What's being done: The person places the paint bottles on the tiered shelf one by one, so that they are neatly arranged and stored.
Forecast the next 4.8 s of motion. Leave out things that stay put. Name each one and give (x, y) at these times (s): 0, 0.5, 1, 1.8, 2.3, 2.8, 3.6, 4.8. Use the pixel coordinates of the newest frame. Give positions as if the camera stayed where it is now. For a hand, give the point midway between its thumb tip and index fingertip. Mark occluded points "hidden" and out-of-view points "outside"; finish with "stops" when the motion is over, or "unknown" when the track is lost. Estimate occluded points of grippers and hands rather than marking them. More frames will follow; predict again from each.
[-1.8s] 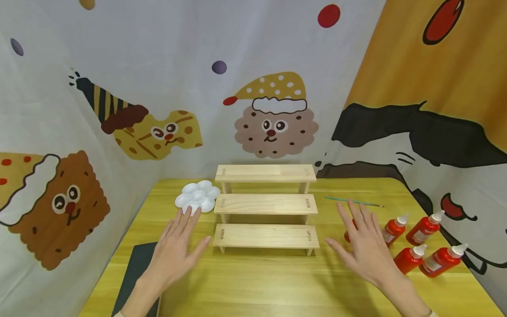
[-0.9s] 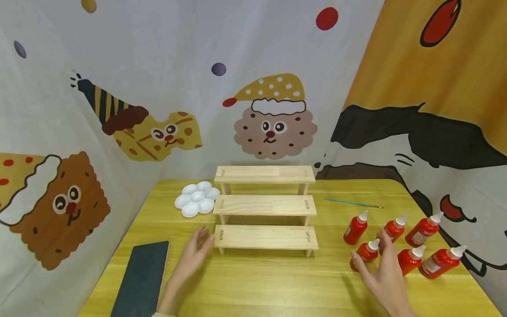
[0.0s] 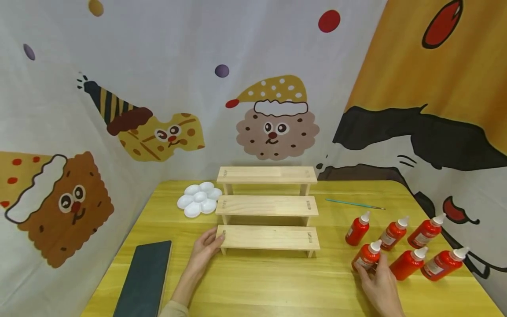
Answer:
red paint bottle with white cap: (367, 256) (364, 246) (343, 219) (286, 181) (248, 164) (234, 157) stops
right hand: (368, 261) (361, 249) (341, 224) (283, 187) (249, 167) (234, 161) (243, 160) (364, 166)

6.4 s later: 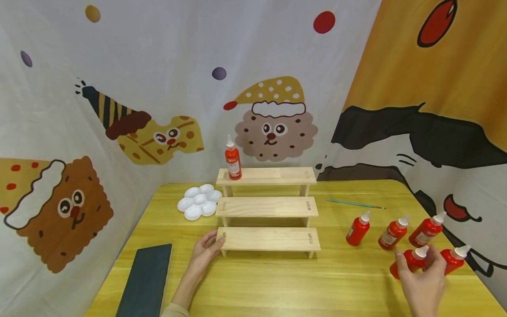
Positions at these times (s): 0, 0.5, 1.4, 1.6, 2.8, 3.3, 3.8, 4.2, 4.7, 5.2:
red paint bottle with white cap: (408, 262) (411, 262) (410, 261) (411, 256) (363, 205) (333, 184) (302, 167) (282, 159) (267, 159) (267, 159)
right hand: (421, 250) (410, 262) (411, 264) (412, 257) (358, 208) (329, 191) (300, 175) (282, 164) (268, 165) (269, 167)

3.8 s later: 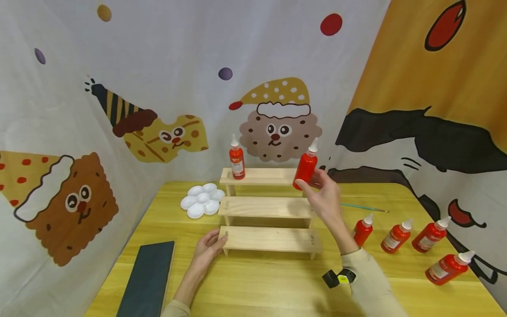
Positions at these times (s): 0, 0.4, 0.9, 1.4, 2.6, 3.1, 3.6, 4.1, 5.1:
red paint bottle with white cap: (306, 168) (286, 159) (271, 159) stops
right hand: (303, 176) (285, 165) (272, 165) (273, 167) (334, 175) (377, 192) (425, 211) (476, 241) (456, 266)

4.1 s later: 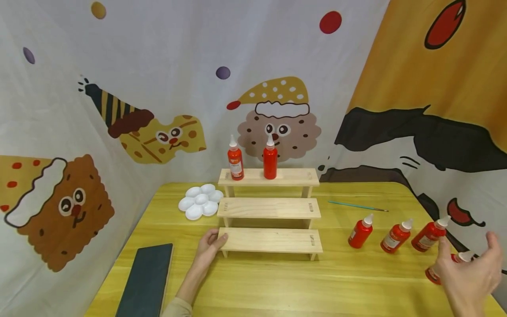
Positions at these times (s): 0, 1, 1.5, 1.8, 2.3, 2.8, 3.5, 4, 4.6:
red paint bottle with white cap: (446, 268) (450, 266) (449, 269) (448, 268) (469, 267) (470, 254) (442, 223) (409, 202) (365, 179)
right hand: (476, 241) (456, 265) (450, 277) (450, 278) (469, 270) (469, 250) (431, 218) (398, 199) (354, 178)

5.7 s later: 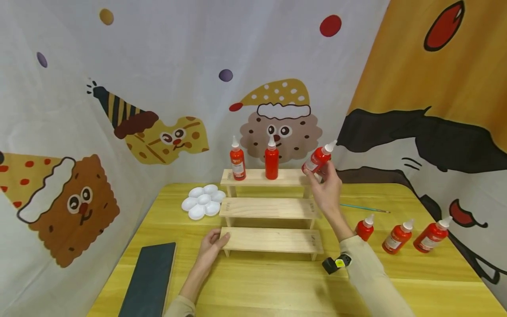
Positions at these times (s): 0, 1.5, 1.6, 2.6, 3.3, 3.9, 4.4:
red paint bottle with white cap: (318, 159) (302, 161) stops
right hand: (313, 165) (302, 168) (305, 168) (360, 187) (363, 218) (361, 239) (362, 240)

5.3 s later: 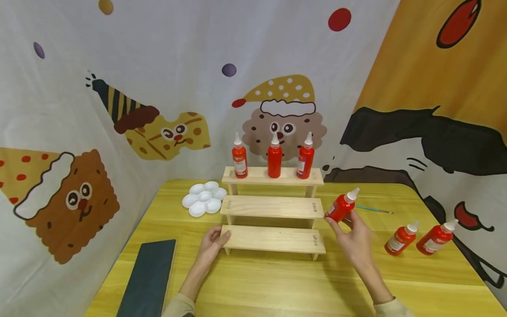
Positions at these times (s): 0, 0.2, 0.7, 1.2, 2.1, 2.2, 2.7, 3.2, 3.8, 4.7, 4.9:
red paint bottle with white cap: (341, 207) (324, 201) (280, 192) (249, 192) (237, 192) stops
right hand: (334, 215) (318, 209) (276, 199) (247, 199) (242, 196) (247, 196) (273, 191) (320, 195) (388, 208) (409, 235) (404, 239)

